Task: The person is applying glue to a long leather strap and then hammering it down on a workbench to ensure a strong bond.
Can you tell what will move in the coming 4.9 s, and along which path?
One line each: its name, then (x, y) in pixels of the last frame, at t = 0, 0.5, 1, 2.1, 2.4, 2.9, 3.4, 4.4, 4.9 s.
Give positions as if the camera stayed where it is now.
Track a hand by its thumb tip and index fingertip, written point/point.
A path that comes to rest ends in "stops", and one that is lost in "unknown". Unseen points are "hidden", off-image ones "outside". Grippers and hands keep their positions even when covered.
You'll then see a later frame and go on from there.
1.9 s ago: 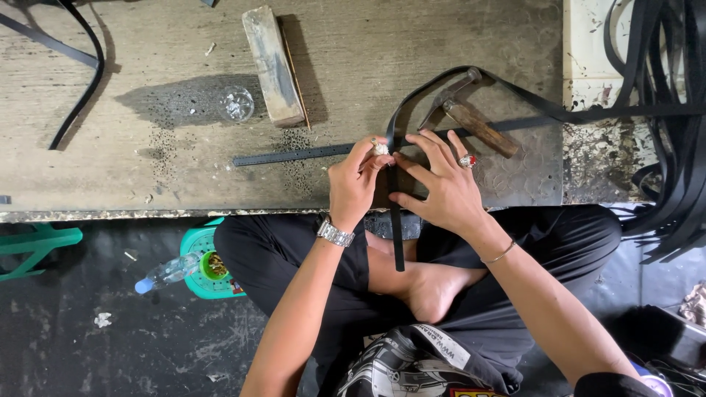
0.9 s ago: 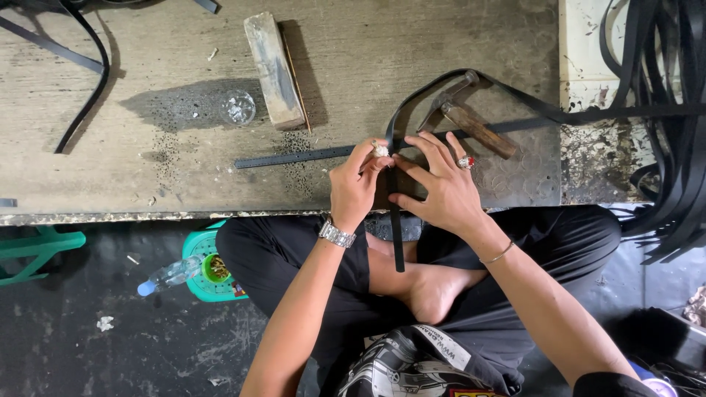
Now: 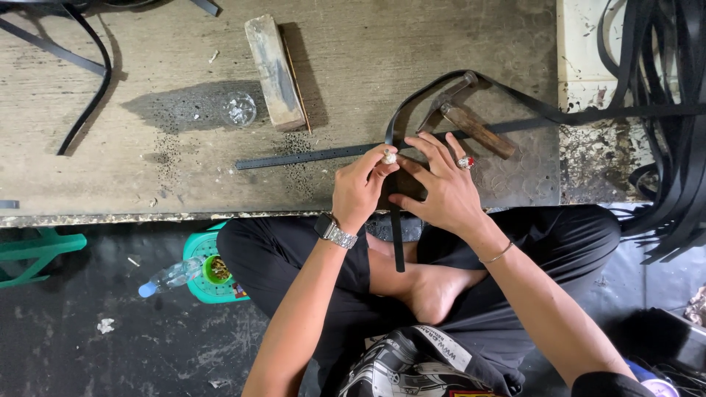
wooden-handled hammer: (466, 120) (462, 114) (427, 168) (462, 121) stops
metal punch with white wrapped top: (389, 159) (390, 160) (391, 164) (392, 162) (359, 145) (354, 147) (371, 152) (378, 157) (383, 160)
left hand: (397, 161)/(396, 149) (395, 161)/(396, 151) (397, 161)/(400, 154) (396, 165)/(398, 154) (352, 139)/(357, 130) (348, 142)/(349, 132) (373, 151)/(372, 139) (384, 159)/(380, 143) (392, 164)/(389, 150)
right hand: (389, 196)/(399, 159) (458, 125)/(479, 112) (419, 186)/(441, 169) (395, 178)/(398, 145) (387, 183)/(392, 146) (388, 186)/(393, 150) (387, 198)/(391, 162) (390, 199)/(390, 160) (404, 180)/(406, 146)

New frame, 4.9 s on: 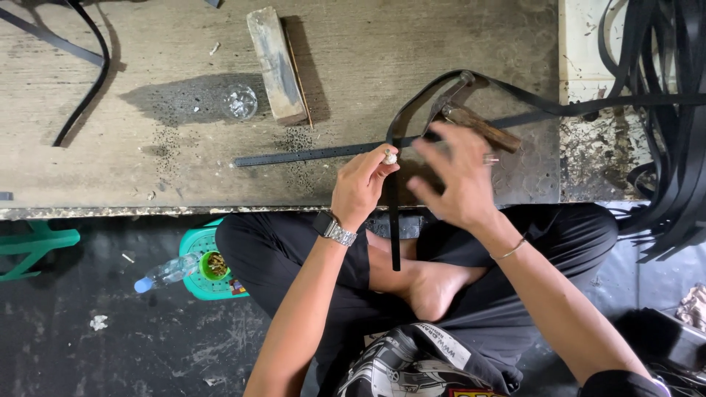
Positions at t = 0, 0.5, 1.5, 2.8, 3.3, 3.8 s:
metal punch with white wrapped top: (390, 159) (393, 163) (398, 164) (376, 152) stops
left hand: (399, 163)/(397, 148) (398, 165)/(398, 153) (400, 167)/(402, 158) (379, 152)/(377, 138) stops
right hand: (410, 179)/(413, 146) (459, 141)/(481, 129) (464, 138)/(482, 122) (395, 196)/(398, 163) (385, 204)/(395, 159) (384, 205)/(396, 160)

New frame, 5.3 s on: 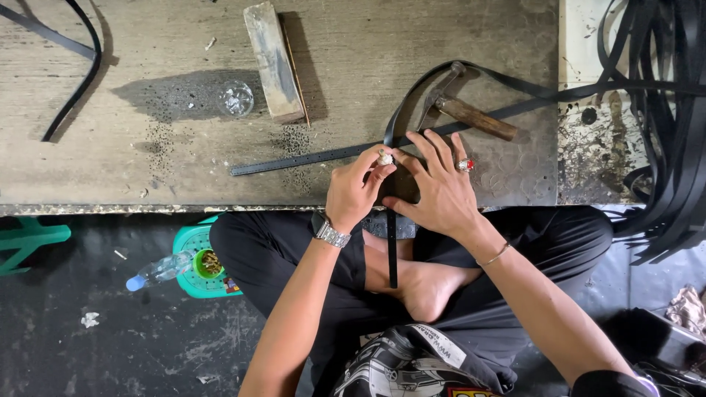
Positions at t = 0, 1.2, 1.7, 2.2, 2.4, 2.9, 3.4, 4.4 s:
wooden-handled hammer: (462, 111) (462, 111) (462, 111) (462, 111) (462, 111) (462, 111) (455, 127) (474, 112)
left hand: (394, 163)/(390, 149) (390, 160)/(387, 147) (390, 161)/(389, 148) (391, 162)/(389, 150) (393, 165)/(392, 151) (400, 169)/(399, 161) stops
right hand: (382, 202)/(395, 149) (382, 202)/(392, 145) (383, 203)/(391, 146) (383, 202)/(391, 146) (383, 203)/(392, 147) (452, 138)/(468, 107) (459, 142)/(474, 125) (477, 127)/(488, 99)

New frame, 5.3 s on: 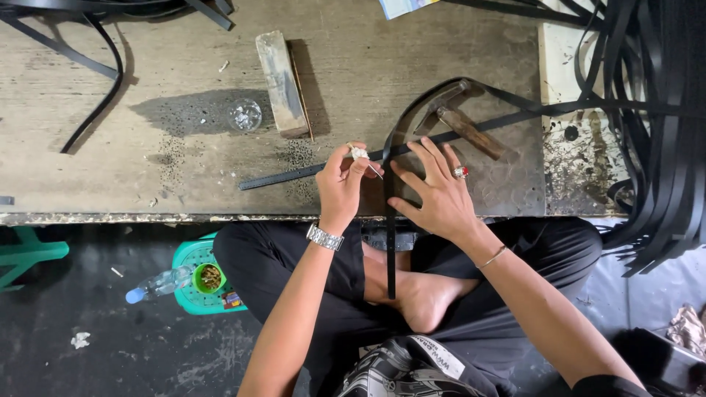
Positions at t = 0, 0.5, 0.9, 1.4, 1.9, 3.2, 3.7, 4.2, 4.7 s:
wooden-handled hammer: (460, 124) (460, 124) (460, 124) (455, 117) (451, 152) (458, 121) stops
metal punch with white wrapped top: (366, 161) (378, 164) (381, 165) (391, 174) (392, 173) (386, 166) (371, 158) (377, 161) (381, 165)
left hand: (364, 155)/(365, 148) (383, 165)/(381, 155) (388, 166)/(386, 155) (395, 176)/(396, 168) (393, 176)/(394, 167) (390, 167)/(390, 161) (373, 156)/(371, 146) (384, 162)/(382, 151) (388, 166)/(388, 155)
right hand: (389, 199)/(393, 165) (388, 203)/(392, 168) (389, 202)/(391, 167) (448, 138)/(465, 113) (443, 173)/(453, 157) (384, 192)/(387, 153) (382, 202)/(387, 164) stops

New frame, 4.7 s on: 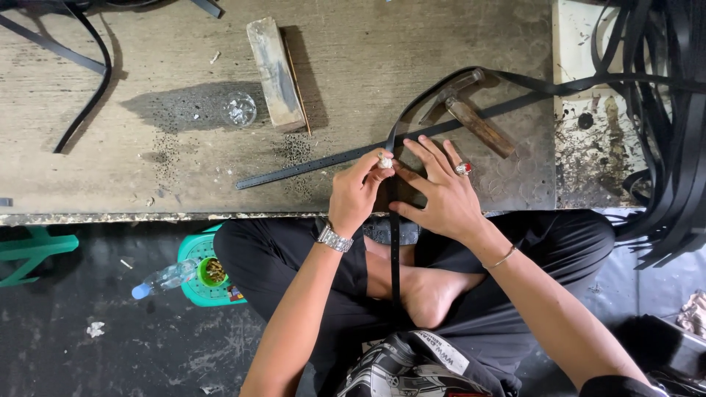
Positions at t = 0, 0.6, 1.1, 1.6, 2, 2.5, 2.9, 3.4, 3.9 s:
wooden-handled hammer: (468, 116) (466, 110) (433, 180) (457, 159) (471, 122) stops
metal punch with white wrapped top: (385, 164) (392, 170) (393, 175) (396, 175) (395, 175) (362, 157) (374, 162) (379, 164) (391, 171)
left hand: (393, 166)/(392, 154) (395, 171)/(395, 163) (398, 174)/(402, 162) (399, 177)/(402, 166) (400, 177)/(400, 169) (360, 153)/(361, 143) (381, 163)/(378, 152) (386, 165)/(384, 154) (397, 172)/(397, 163)
right hand: (389, 205)/(393, 164) (471, 125)/(484, 106) (425, 197)/(442, 175) (445, 174)/(464, 148) (433, 161)/(428, 136) (386, 194)/(392, 160) (383, 203)/(386, 164) (384, 205)/(388, 164) (467, 134)/(485, 114)

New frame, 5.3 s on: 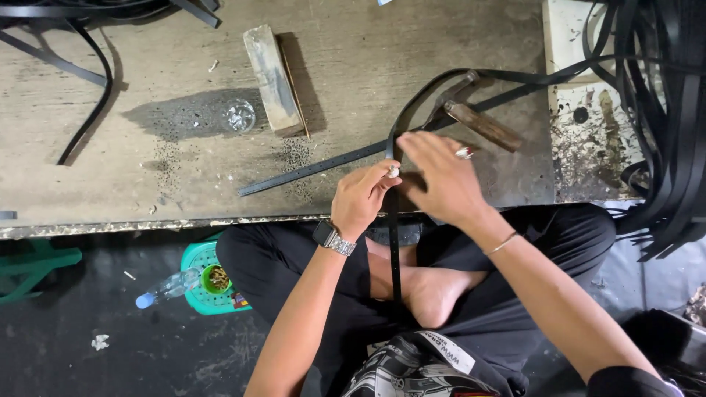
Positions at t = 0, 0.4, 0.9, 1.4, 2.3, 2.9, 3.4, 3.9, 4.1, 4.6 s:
wooden-handled hammer: (471, 119) (471, 119) (471, 119) (471, 119) (468, 118) (452, 161) (436, 173) (481, 124) stops
metal punch with white wrapped top: (393, 172) (338, 148) (378, 154) (380, 155) (393, 163) (392, 164) (395, 169) (394, 166) (394, 166) (345, 151)
left hand: (397, 174)/(397, 164) (327, 143)/(327, 135) (383, 155)/(380, 143) (386, 155)/(382, 143) (398, 167)/(399, 155) (397, 167)/(396, 159) (397, 167)/(400, 155) (398, 170)/(399, 158) (398, 169)/(398, 157) (331, 146)/(334, 136)
right hand: (401, 181)/(398, 139) (385, 185)/(393, 143) (386, 192)/(392, 151) (386, 192)/(391, 153) (461, 136)/(479, 111) (441, 181)/(456, 173) (430, 188)/(449, 174) (452, 147)/(463, 118) (388, 191)/(395, 148) (396, 176)/(393, 146)

